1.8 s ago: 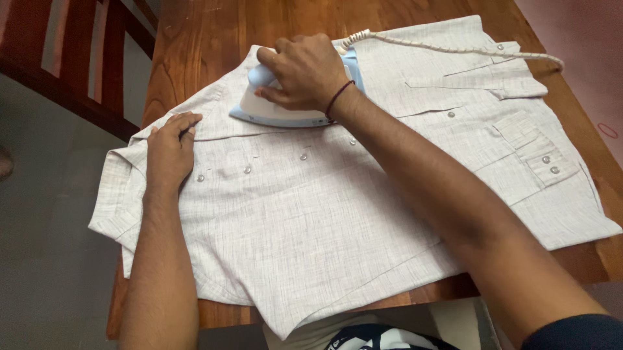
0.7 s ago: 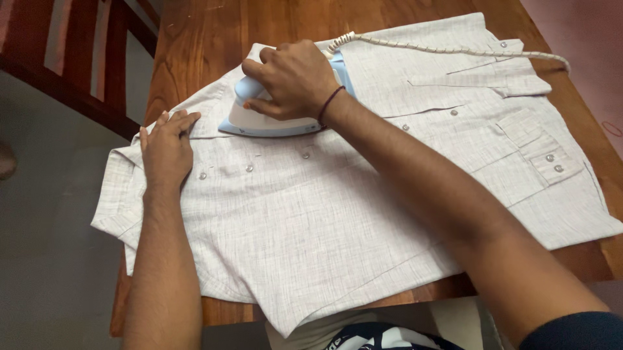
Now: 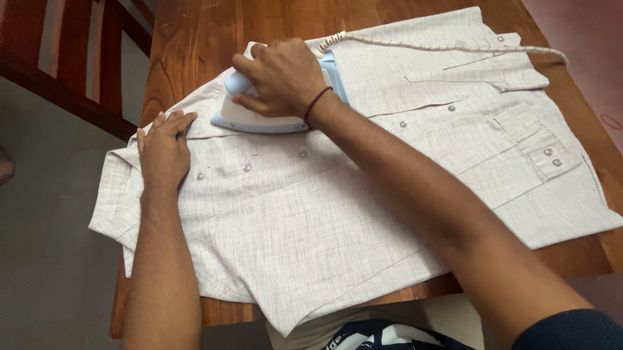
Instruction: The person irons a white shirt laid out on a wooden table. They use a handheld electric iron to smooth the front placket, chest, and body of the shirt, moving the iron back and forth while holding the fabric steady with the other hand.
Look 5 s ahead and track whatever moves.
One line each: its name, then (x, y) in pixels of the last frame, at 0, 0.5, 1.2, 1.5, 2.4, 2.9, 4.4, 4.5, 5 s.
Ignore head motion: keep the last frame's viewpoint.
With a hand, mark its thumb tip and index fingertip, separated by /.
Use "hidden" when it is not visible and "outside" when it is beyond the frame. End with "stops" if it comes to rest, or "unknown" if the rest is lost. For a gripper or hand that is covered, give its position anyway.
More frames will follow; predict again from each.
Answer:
blue and white electric iron: (278, 100) (276, 99) (290, 100) (309, 95) (342, 65) (351, 56) hidden (442, 38) (444, 37)
right hand: (235, 97)/(252, 71) (230, 94)/(252, 71) (250, 97)/(266, 73) (272, 92)/(291, 69) (300, 47)/(326, 29) (319, 51)/(335, 27) unknown

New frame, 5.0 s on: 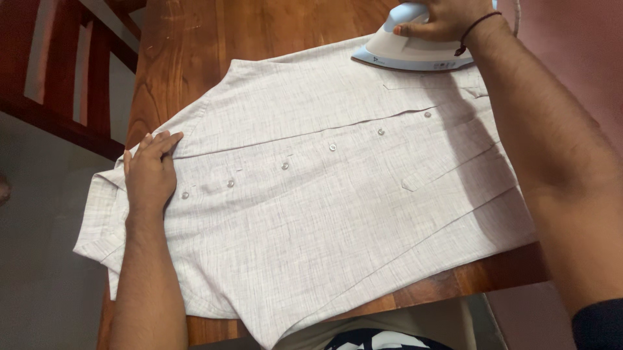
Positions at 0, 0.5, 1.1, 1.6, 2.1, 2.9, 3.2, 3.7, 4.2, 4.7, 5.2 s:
blue and white electric iron: (422, 43) (416, 44) (296, 115) (263, 127) (286, 118) (334, 95) (346, 83) (346, 81) (347, 71) stops
left hand: (168, 150)/(182, 137) (168, 149)/(181, 136) (165, 152)/(181, 136) (172, 148)/(182, 135) (175, 147)/(182, 134) (175, 148)/(182, 135) (175, 147)/(183, 135) (179, 146)/(183, 135) (190, 151)/(182, 137) stops
right hand: (396, 33)/(409, 9) (393, 34)/(400, 16) (258, 116)/(268, 85) (224, 127)/(237, 102) (251, 116)/(262, 93) (299, 88)/(317, 65) (305, 64)/(328, 47) (307, 64)/(329, 46) (306, 44)/(329, 29) (306, 56)/(326, 36) (306, 49)/(329, 33)

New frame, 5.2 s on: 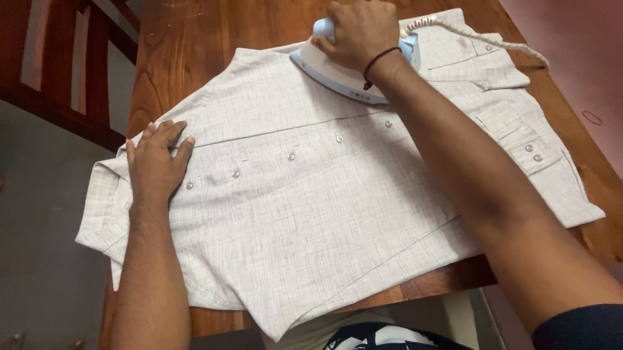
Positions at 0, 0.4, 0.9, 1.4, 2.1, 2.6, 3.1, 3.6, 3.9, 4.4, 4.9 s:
blue and white electric iron: (354, 65) (354, 68) (353, 83) (373, 148) (279, 225) (269, 202) (272, 194) (286, 193) (298, 188) (320, 177) (346, 168)
left hand: (193, 141)/(185, 127) (193, 140)/(186, 126) (193, 140)/(186, 125) (192, 139)/(182, 124) (167, 121)/(172, 116) (178, 130)/(177, 125) (186, 135)/(180, 125) stops
right hand: (313, 40)/(338, 24) (315, 48)/(339, 30) (321, 77)/(334, 49) (339, 146)/(352, 115) (235, 246)/(258, 205) (215, 204)/(246, 179) (222, 197)/(253, 172) (245, 201)/(263, 167) (258, 195)/(275, 162) (283, 181)/(300, 150) (312, 171)/(327, 139)

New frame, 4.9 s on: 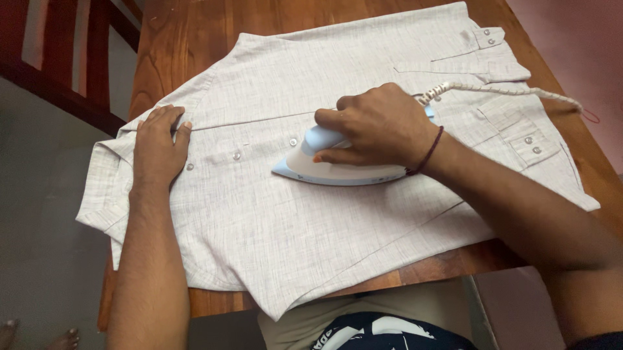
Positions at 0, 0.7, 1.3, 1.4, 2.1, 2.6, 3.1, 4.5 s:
blue and white electric iron: (351, 156) (366, 153) (298, 195) (285, 206) (313, 227) (329, 223) (336, 202) (363, 192)
right hand: (317, 157)/(333, 126) (336, 155)/(353, 125) (263, 206)/(278, 167) (248, 219)/(264, 177) (280, 257)/(294, 213) (298, 248)/(314, 207) (302, 213)/(320, 177) (349, 206)/(347, 173)

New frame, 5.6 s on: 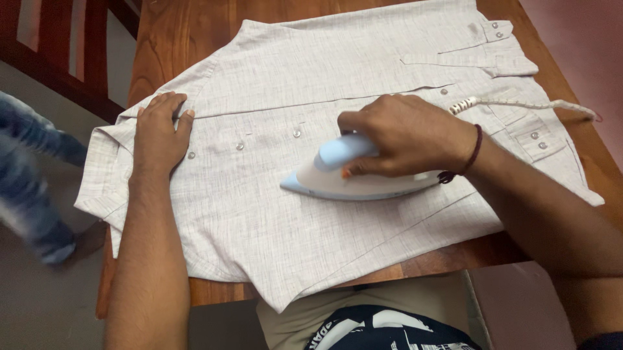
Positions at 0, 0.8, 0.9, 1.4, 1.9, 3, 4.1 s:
blue and white electric iron: (366, 170) (361, 159) (363, 163) (373, 186) (358, 155) (329, 184) (325, 199)
right hand: (348, 176)/(351, 144) (342, 160)/(351, 131) (345, 164)/(350, 135) (377, 191)/(357, 163) (335, 150)/(350, 124) (306, 193)/(316, 157) (310, 213)/(316, 176)

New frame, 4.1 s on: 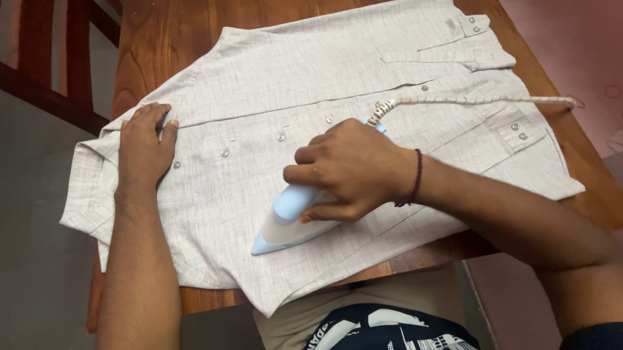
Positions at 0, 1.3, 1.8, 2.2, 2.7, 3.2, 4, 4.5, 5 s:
blue and white electric iron: (316, 202) (310, 140) (252, 94) (239, 99) (280, 88) (327, 74) (350, 53) (351, 56) (280, 76)
left hand: (174, 122)/(168, 108) (169, 120)/(170, 106) (163, 124)/(165, 104) stops
right hand: (303, 217)/(307, 180) (298, 138)/(294, 107) (228, 90)/(226, 63) (212, 95)/(214, 71) (252, 82)/(258, 57) (301, 67)/(307, 38) (315, 19)/(336, 8) (318, 33)/(336, 14) (252, 62)/(252, 32)

